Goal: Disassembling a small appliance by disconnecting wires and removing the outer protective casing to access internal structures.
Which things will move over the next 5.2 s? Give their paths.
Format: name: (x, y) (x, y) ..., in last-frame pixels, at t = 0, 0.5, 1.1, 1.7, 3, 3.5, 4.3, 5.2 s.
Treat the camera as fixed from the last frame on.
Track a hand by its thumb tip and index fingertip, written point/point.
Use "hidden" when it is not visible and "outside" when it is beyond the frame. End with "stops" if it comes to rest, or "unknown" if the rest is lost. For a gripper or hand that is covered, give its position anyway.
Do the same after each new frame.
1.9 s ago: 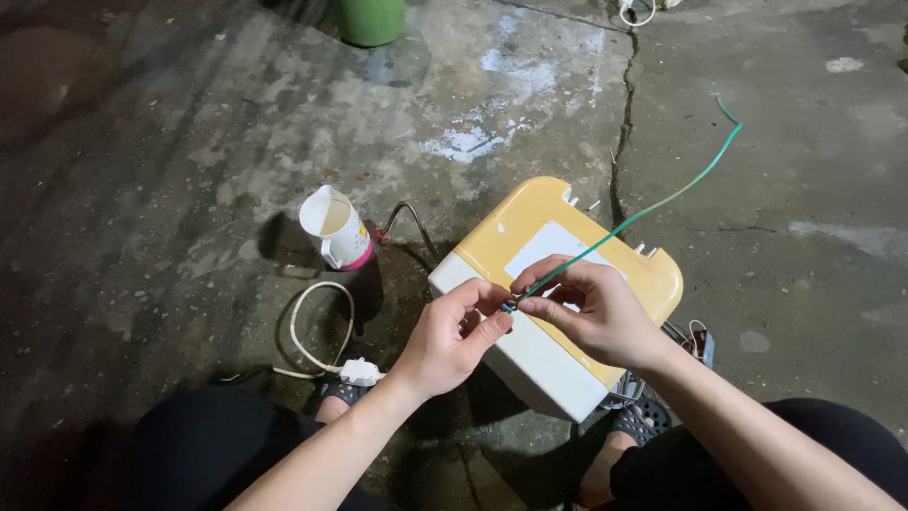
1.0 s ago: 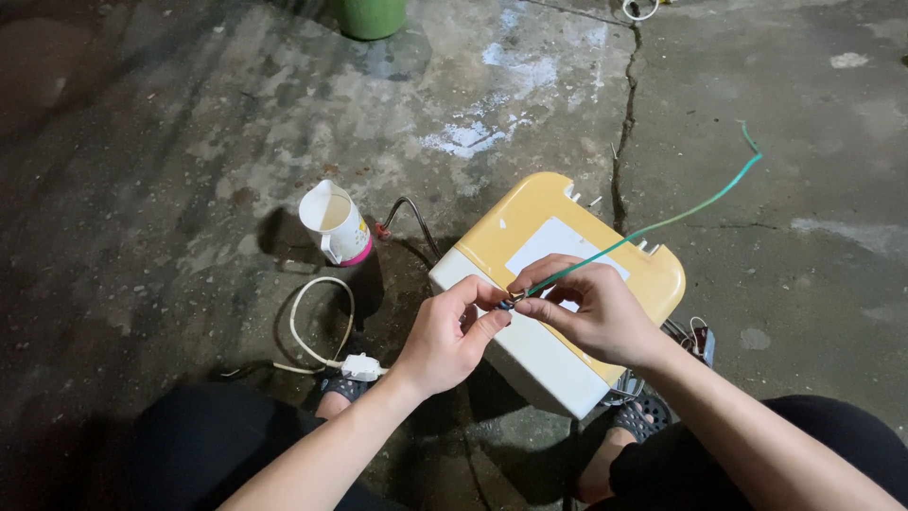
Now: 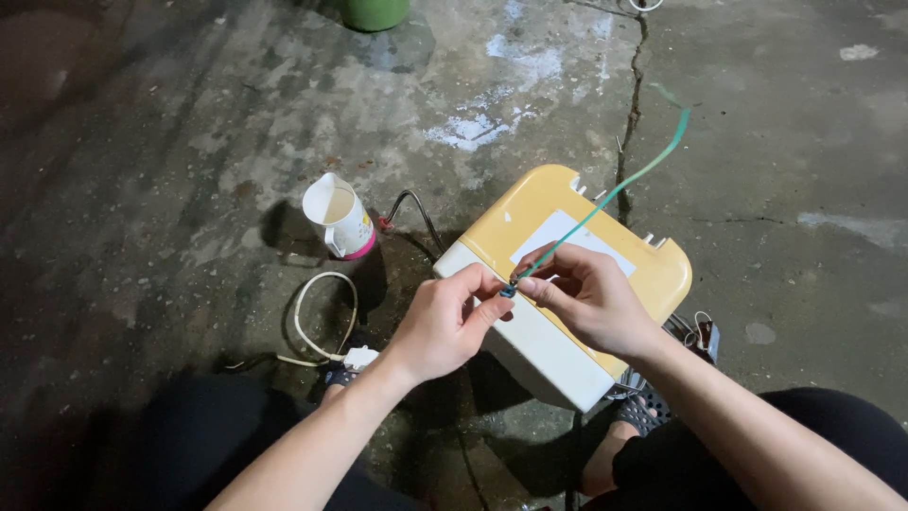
white power cord with plug and green wire: (355, 352) (314, 300) (251, 334) (257, 305) (283, 297) stops
left hand: (510, 300)/(502, 305) (253, 169)/(272, 163) (243, 224)/(265, 215) (289, 243)/(306, 243) (389, 330)/(396, 332) (385, 323)/(390, 326) stops
right hand: (521, 288)/(520, 278) (517, 294)/(519, 277) (499, 347)/(498, 325) (408, 281)/(389, 253) (415, 300)/(410, 301) (416, 291)/(417, 287) (419, 295)/(409, 298) (422, 298)/(409, 303)

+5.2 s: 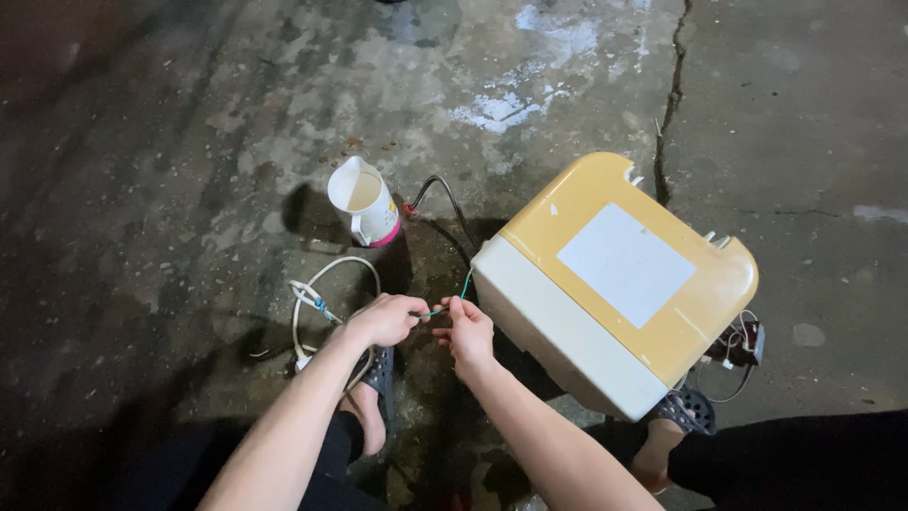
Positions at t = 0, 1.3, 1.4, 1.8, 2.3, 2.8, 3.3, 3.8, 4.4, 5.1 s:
white power cord with plug and green wire: (306, 294) (304, 299) (307, 295) (306, 299) (309, 307) (307, 301) (308, 311) (315, 293) (305, 294) (337, 296)
yellow and white appliance casing: (610, 281) (603, 286) (603, 291) (602, 288) (598, 297) (589, 313) (574, 323) (561, 340) (561, 333) (582, 305)
left hand: (416, 319)/(426, 326) (423, 313)/(443, 317) (418, 308)/(439, 309) (426, 306)/(441, 301) (444, 289)/(453, 283) (423, 321)/(432, 307) (417, 341)/(422, 343) (411, 349)/(415, 346) (399, 340)/(409, 316) (435, 289)/(441, 284)
right hand: (457, 297)/(444, 302) (606, 205)/(651, 198) (611, 214)/(653, 210) (617, 207)/(655, 215) (611, 216)/(650, 222) (592, 234)/(629, 232) (560, 242)/(571, 180) (544, 255)/(558, 197) (557, 242)/(571, 188) (585, 209)/(607, 170)

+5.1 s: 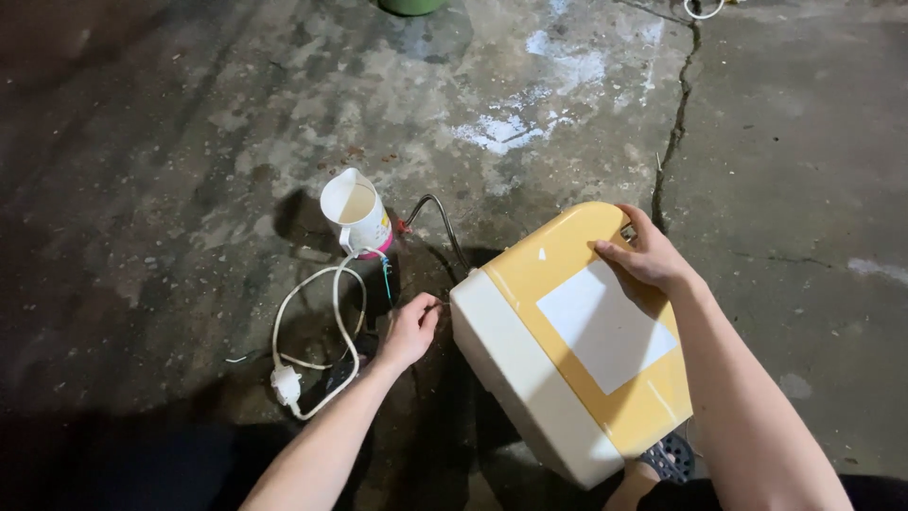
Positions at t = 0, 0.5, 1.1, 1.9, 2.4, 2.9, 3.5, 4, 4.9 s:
yellow and white appliance casing: (582, 341) (593, 329) (607, 329) (595, 324) (603, 329) (602, 328) (597, 323) stops
left hand: (436, 313)/(442, 308) (444, 293)/(445, 294) (439, 316)/(442, 312) (447, 300)/(423, 301) (440, 305)/(440, 307) (450, 316)/(449, 310) (434, 309)/(437, 308) (428, 305)/(434, 302) (427, 326)/(432, 306)
right hand: (591, 247)/(615, 209) (500, 282)/(497, 268) (464, 297)/(468, 291) (446, 300)/(451, 297) (453, 299)/(456, 297) (454, 298)/(455, 294) (443, 304)/(445, 298) (435, 297)/(435, 298) (423, 328)/(430, 328)

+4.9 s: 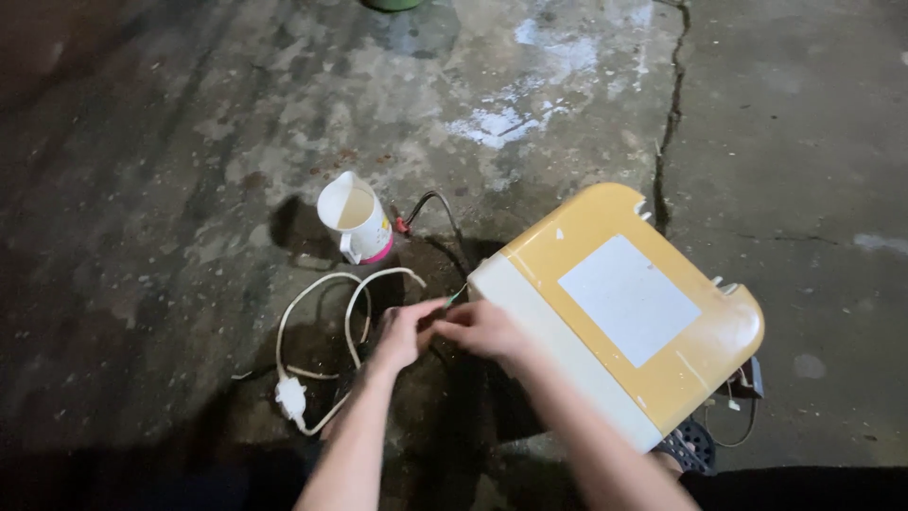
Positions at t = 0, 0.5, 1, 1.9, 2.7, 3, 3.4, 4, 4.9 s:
yellow and white appliance casing: (614, 315) (609, 325) (606, 323) (599, 325) stops
left hand: (441, 326)/(445, 305) (464, 311)/(467, 304) (461, 298)/(462, 294) (457, 295)/(459, 291) (464, 294)/(462, 289) (459, 291)/(463, 287) (461, 293)/(467, 287) (462, 286)/(464, 286) (464, 284)/(452, 287)
right hand: (438, 329)/(444, 328) (592, 206)/(638, 188) (586, 211)/(634, 187) stops

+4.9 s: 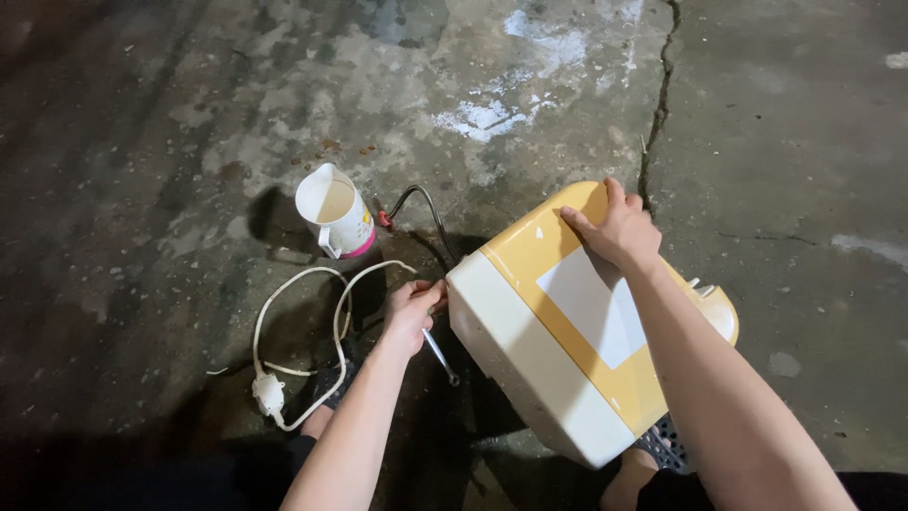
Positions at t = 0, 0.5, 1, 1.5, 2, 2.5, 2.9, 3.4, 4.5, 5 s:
white power cord with plug and green wire: (336, 326) (336, 322) (334, 328) (331, 334) (330, 330) (334, 330) (339, 336) (342, 334) (336, 324) (355, 319)
yellow and white appliance casing: (579, 321) (597, 312) (596, 315) (595, 314) (595, 316) (594, 316) (595, 317) (596, 316) (588, 317) (576, 315)
left hand: (445, 280)/(432, 284) (429, 292)/(427, 279) (419, 309)/(412, 309) (426, 313)/(425, 314) (422, 305)/(425, 300) (431, 305)/(427, 306) (432, 305)/(430, 304) (435, 301)/(431, 302) (435, 293)/(439, 292) (448, 295)/(447, 290)
right hand: (560, 207)/(609, 183) (447, 299)/(447, 285) (450, 303)/(452, 288) (441, 304)/(447, 292) (443, 297)/(446, 297) (435, 297)/(442, 294) (444, 308)/(443, 298) (436, 303)/(442, 298) (590, 198)/(641, 167) (589, 197)/(597, 202)

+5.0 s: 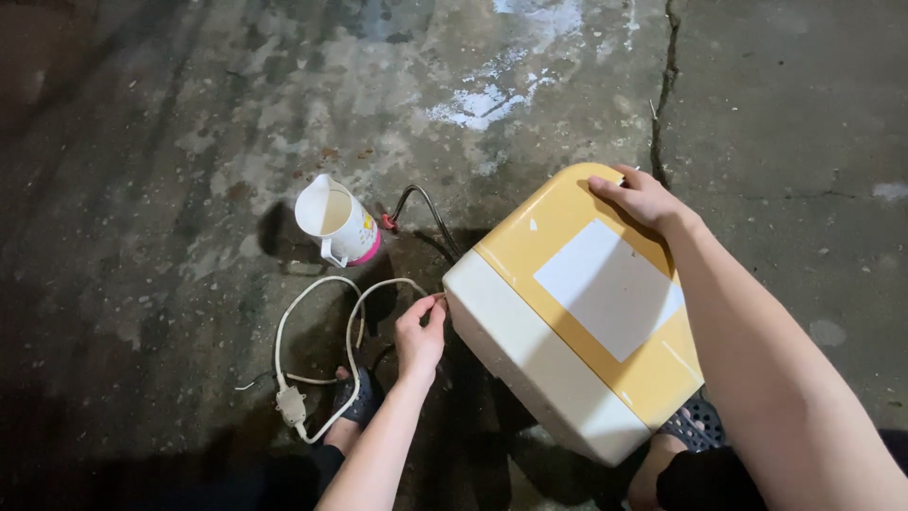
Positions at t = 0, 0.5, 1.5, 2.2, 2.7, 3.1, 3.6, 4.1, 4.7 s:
left hand: (442, 302)/(442, 296) (431, 313)/(428, 307) (443, 300)/(447, 298) (436, 294)/(437, 290) (433, 321)/(444, 323) (442, 307)/(446, 299) (439, 291)/(441, 291) (433, 299)/(435, 299) (447, 300)/(451, 297)

